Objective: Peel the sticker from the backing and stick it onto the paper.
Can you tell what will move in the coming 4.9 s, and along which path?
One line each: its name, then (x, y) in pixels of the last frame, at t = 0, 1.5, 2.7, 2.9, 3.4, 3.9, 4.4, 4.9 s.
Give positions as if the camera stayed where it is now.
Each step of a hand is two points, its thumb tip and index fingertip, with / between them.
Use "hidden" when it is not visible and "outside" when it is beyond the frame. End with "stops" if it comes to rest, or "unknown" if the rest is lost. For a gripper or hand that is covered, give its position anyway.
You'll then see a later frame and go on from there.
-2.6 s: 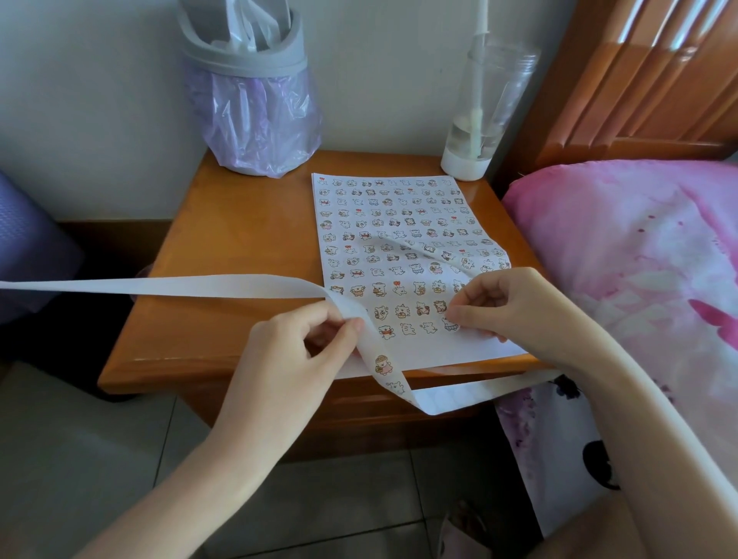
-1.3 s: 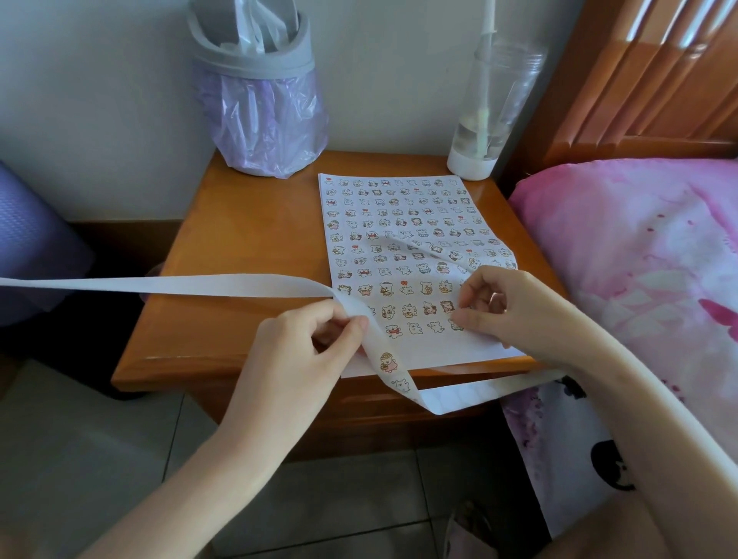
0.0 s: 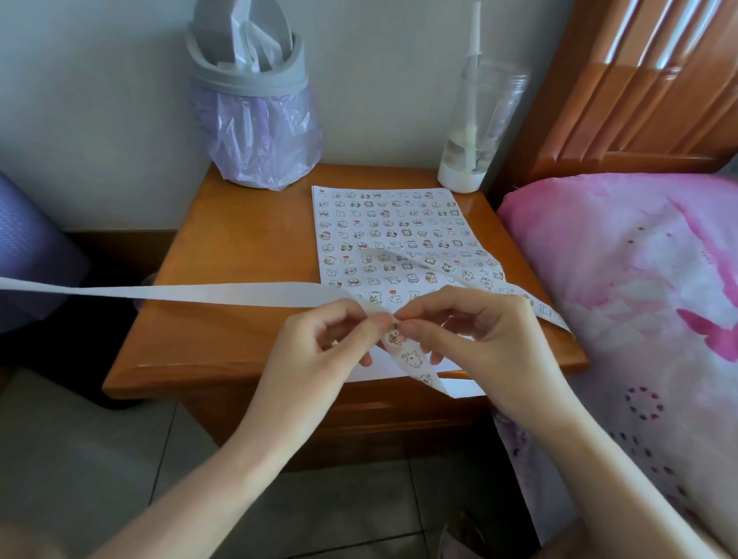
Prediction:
long white sticker backing strip: (378, 317) (385, 324) (385, 333) (385, 333) (385, 333) (390, 327) (404, 327) (406, 328)
round cartoon sticker: (394, 335) (469, 329) (463, 330) (463, 330) (460, 330) hidden hidden hidden
round cartoon sticker: (412, 358) (405, 356) (402, 360) (401, 359) (400, 360) (406, 348) (414, 338) (417, 338)
round cartoon sticker: (424, 379) (417, 376) (416, 382) (414, 382) (413, 382) (419, 368) (435, 355) (435, 359)
left hand: (393, 310)/(401, 337) (389, 320)/(396, 328) (389, 323)/(392, 336) (388, 322)/(390, 336) (388, 324)/(390, 335) (389, 305)/(395, 336) (406, 302)/(406, 338) (409, 301)/(406, 344)
right hand: (403, 328)/(393, 318) (464, 314)/(465, 321) (452, 320)/(460, 319) (450, 319)/(470, 303) (450, 319)/(467, 311) (413, 337)/(407, 330) (418, 332)/(413, 325) (416, 332)/(410, 330)

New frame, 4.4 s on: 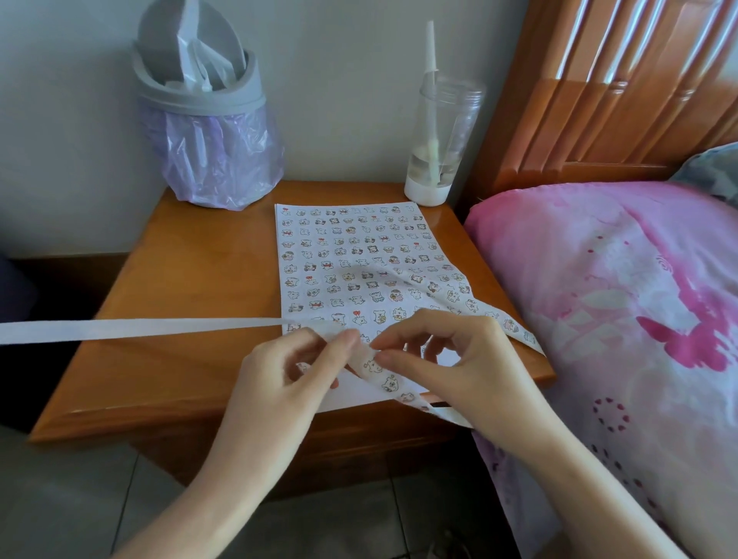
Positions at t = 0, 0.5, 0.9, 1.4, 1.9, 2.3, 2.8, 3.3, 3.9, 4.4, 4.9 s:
round cartoon sticker: (372, 364) (375, 365) (380, 361) (377, 361) (390, 343) (463, 336) (450, 345) (450, 347) (449, 346) (448, 345) hidden
round cartoon sticker: (391, 384) (392, 388) (397, 383) (394, 383) (394, 377) (388, 385) (386, 388) (385, 388) (381, 393) (381, 392) (381, 371)
round cartoon sticker: (407, 398) (408, 403) (414, 398) (408, 403) (409, 397) (404, 401) (401, 405) (400, 405) (396, 412) (396, 411) (398, 390)
left hand: (358, 330)/(362, 367) (364, 326)/(361, 374) (367, 325)/(367, 388) (367, 327)/(366, 376) (367, 325)/(373, 359) (362, 335)/(372, 346) (363, 339)/(368, 343) (362, 343)/(369, 348) (356, 345)/(366, 350) (361, 344)/(368, 344) (343, 315)/(363, 359)
right hand: (377, 358)/(371, 351) (374, 358)/(368, 356) (378, 356)/(377, 353) (376, 356)/(374, 353) (394, 334)/(394, 336) (457, 324)/(460, 331) (441, 336)/(445, 338) (440, 339)/(448, 338) (441, 335)/(454, 320) (438, 333)/(453, 321) (382, 364)/(378, 352)

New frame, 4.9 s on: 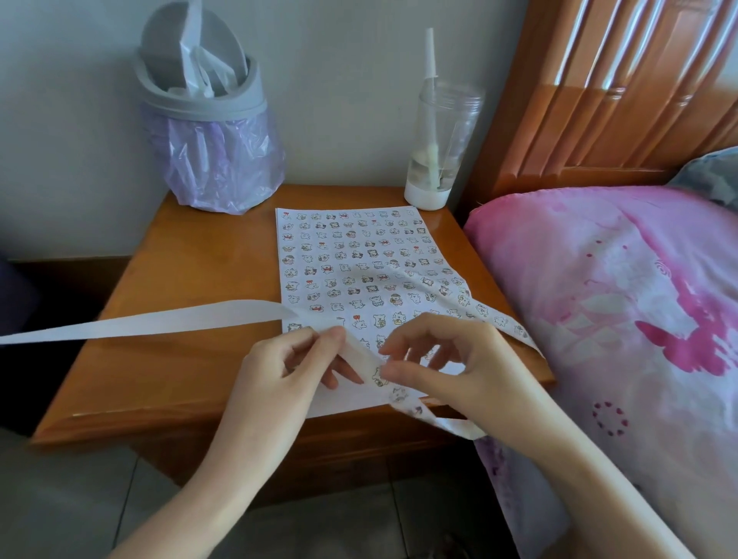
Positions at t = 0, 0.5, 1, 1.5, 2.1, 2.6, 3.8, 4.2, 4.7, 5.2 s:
long white sticker backing strip: (357, 353) (371, 348) (369, 351) (372, 348) (364, 358) (363, 357) (360, 358) (362, 359) (359, 357) (358, 346)
round cartoon sticker: (381, 376) (382, 356) (378, 360) (383, 359) (469, 344) (469, 347) (467, 348) (467, 349) hidden hidden
round cartoon sticker: (398, 394) (397, 380) (390, 384) (392, 382) (382, 393) (381, 392) (377, 393) (377, 393) (376, 389) (376, 373)
round cartoon sticker: hidden (413, 402) (402, 405) (401, 404) (395, 415) (393, 414) (390, 416) (389, 416) (388, 412) (391, 395)
round cartoon sticker: hidden hidden hidden hidden (406, 432) (403, 431) (398, 432) (397, 432) (396, 429) (400, 411)
left hand: (343, 320)/(363, 363) (371, 336)/(381, 361) (369, 342)/(381, 365) (370, 337)/(375, 366) (361, 348)/(371, 352) (357, 348)/(366, 348) (357, 350)/(365, 347) (357, 349)/(365, 346) (354, 345)/(366, 347) (341, 325)/(361, 345)
right hand: (382, 369)/(377, 356) (385, 358)/(384, 348) (379, 359)/(376, 352) (383, 354)/(385, 352) (463, 331)/(464, 338) (461, 335)/(464, 340) (457, 337)/(468, 325) (461, 343)/(469, 325) (438, 319)/(437, 320) (382, 368)/(380, 350)

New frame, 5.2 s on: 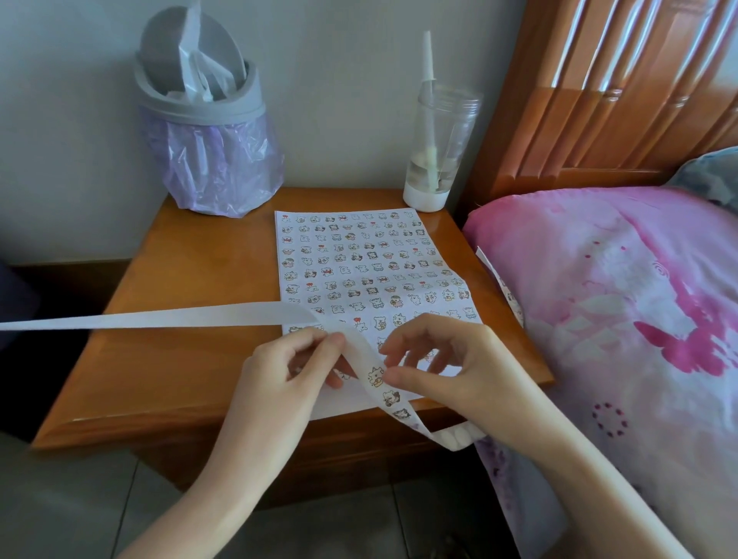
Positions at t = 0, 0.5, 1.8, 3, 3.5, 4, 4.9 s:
long white sticker backing strip: (357, 349) (365, 346) (368, 350) (363, 362) stops
round cartoon sticker: (376, 376) (376, 364) (378, 367) (487, 347) stops
round cartoon sticker: (391, 398) (389, 387) (391, 388) (379, 391) (379, 390) (377, 392) (374, 394)
round cartoon sticker: (400, 414) (400, 407) (401, 405) (391, 413) (390, 412) (388, 414) (384, 417)
left hand: (341, 328)/(360, 348) (368, 341)/(375, 368) (370, 344)/(383, 366) (360, 351)/(368, 352) (359, 355)/(364, 356) (360, 356)/(366, 361) (360, 355)/(364, 365)
right hand: (382, 371)/(379, 353) (384, 363)/(379, 353) (380, 363)/(380, 363) (479, 336)/(484, 342) (478, 338)/(481, 341) (472, 336)/(478, 333) (470, 334)/(492, 321)

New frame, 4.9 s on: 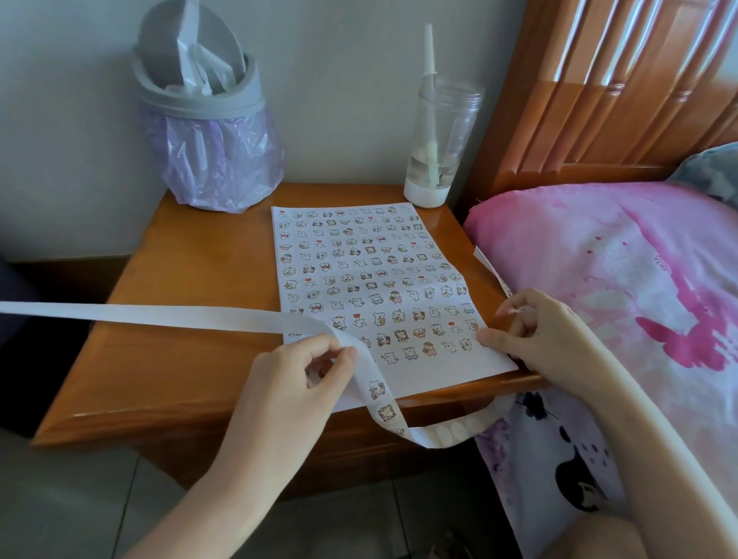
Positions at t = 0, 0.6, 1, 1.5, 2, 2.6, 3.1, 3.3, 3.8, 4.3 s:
long white sticker backing strip: (363, 360) (357, 349) (342, 345) (334, 357) (314, 360) (255, 359) (260, 374) (262, 376) (265, 367) (268, 365)
round cartoon sticker: (483, 340) hidden hidden hidden (458, 340) stops
round cartoon sticker: (376, 390) (376, 378) (361, 371) (347, 369) (328, 377) (318, 350) (302, 388) (303, 385) (306, 375) (308, 385)
round cartoon sticker: (386, 413) (387, 400) (373, 393) (355, 395) (327, 409) (278, 397) (273, 423) stops
left hand: (361, 351)/(366, 360) (356, 340)/(370, 345) (334, 326)/(355, 342) (331, 340)/(346, 366) (315, 347)/(332, 373) (254, 336)/(270, 366) (268, 361)/(283, 362) (266, 360)/(286, 359) (273, 355)/(290, 359) (275, 361)/(289, 355)
right hand: (472, 329)/(493, 316) (435, 315)/(434, 319) (373, 369)/(366, 360) (355, 368)/(342, 355) (331, 378)/(323, 364) (319, 350)/(325, 352) (296, 377)/(302, 380) (299, 374)/(302, 378) (303, 362)/(304, 366) (302, 374)/(307, 377)

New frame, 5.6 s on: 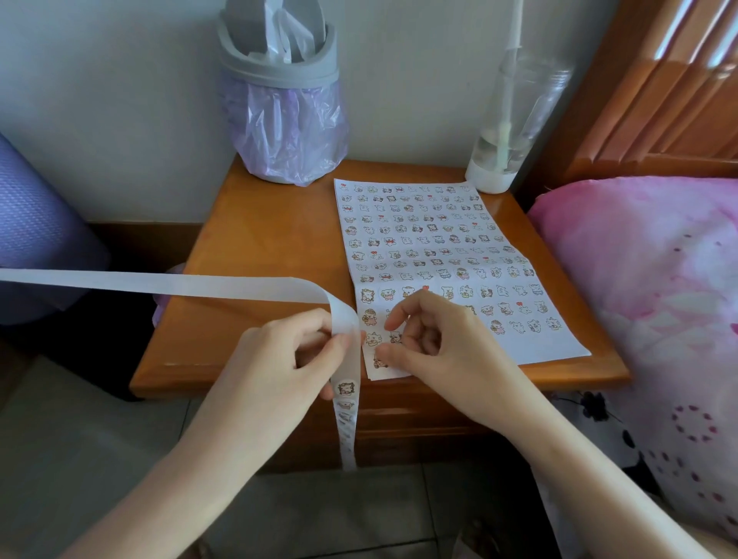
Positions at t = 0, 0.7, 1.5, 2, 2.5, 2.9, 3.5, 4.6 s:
long white sticker backing strip: (348, 334) (346, 327) (362, 321) (363, 328) (365, 324) (366, 324) (349, 323) (358, 334)
round cartoon sticker: (346, 388) (353, 373) (368, 353) (369, 355) (371, 353) (373, 353) (408, 347) (404, 360)
left hand: (355, 332)/(364, 331) (346, 305)/(367, 311) (366, 320)/(380, 337) (368, 319)/(378, 339) (366, 318)/(380, 342) (367, 322)/(378, 343) (353, 321)/(363, 332) (359, 333)/(364, 337)
right hand: (372, 347)/(387, 329) (362, 365)/(368, 344) (377, 356)/(372, 342) (376, 355)/(367, 340) (377, 352)/(371, 340) (377, 351)/(376, 346) (408, 339)/(410, 340) (400, 349)/(403, 348)

